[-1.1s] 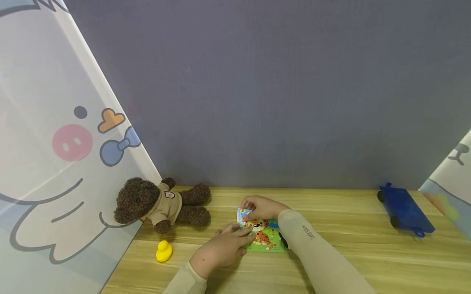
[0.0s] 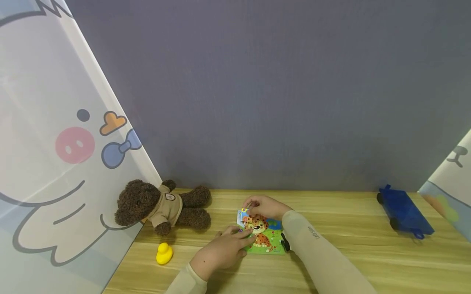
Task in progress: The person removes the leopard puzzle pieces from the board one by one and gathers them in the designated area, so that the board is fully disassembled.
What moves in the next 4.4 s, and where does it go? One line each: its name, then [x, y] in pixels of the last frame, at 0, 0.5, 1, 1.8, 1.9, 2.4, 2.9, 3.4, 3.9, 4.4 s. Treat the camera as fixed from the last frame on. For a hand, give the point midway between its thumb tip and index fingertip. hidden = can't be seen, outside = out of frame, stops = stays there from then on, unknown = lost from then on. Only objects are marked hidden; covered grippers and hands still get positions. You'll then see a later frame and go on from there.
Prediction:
puzzle piece with bee and leopard ear: [247, 216] [254, 211] [279, 212] [291, 215] stops
right hand: [245, 214] [252, 209] [279, 210] [292, 216] [292, 215] [291, 215] [293, 215] [293, 216] [284, 204] [259, 209]

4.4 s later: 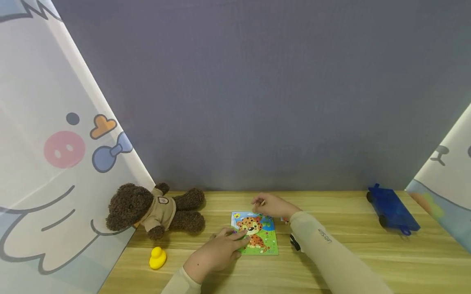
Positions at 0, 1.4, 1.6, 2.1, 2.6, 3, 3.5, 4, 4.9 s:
right hand: [253, 210] [246, 224] [246, 224] [246, 224] [246, 224] [245, 224] [245, 223] [245, 221] [249, 216]

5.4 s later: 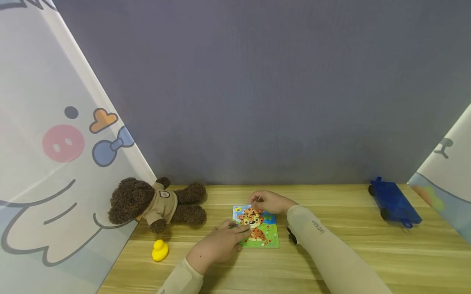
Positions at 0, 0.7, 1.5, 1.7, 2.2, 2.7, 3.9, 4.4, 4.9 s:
puzzle piece with leopard forehead: [252, 213] [269, 196] [305, 204] [305, 207] [304, 209] [301, 210] hidden hidden hidden
right hand: [250, 209] [268, 194] [304, 202] [304, 204] [304, 207] [305, 208] [264, 208] [264, 214] [264, 216]

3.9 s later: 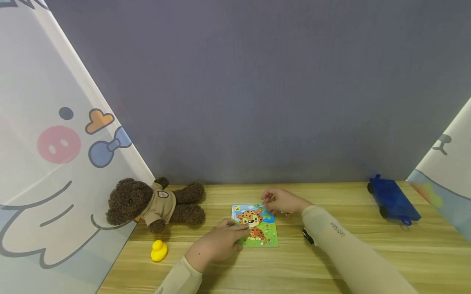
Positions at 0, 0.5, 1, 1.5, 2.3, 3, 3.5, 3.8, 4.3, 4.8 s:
puzzle piece with blue sky and leaves: [266, 213] [266, 213] [266, 212] [265, 212] [265, 211] [264, 209] [266, 207] [272, 203] [297, 194] [323, 207]
left hand: [247, 245] [256, 243] [261, 242] stops
right hand: [263, 207] [263, 213] [263, 216] [263, 216] [262, 216] [261, 214] [263, 207] [270, 203] [297, 192] [324, 203]

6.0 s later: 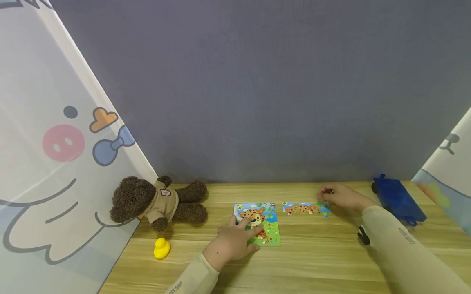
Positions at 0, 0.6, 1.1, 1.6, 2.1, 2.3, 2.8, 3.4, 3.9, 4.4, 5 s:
puzzle piece with flower and leopard cheek: hidden hidden [242, 222] [242, 222] [242, 221] [242, 220] [242, 220] [243, 218] [243, 218] [246, 217] [265, 201]
left hand: [264, 241] [263, 239] [250, 245] [248, 250] [245, 251] [245, 252] [244, 251] [245, 255] stops
right hand: [320, 199] [266, 204] [244, 211] [242, 216] [242, 224] [241, 225] [241, 227] [241, 225] [240, 220] [243, 217] [264, 199]

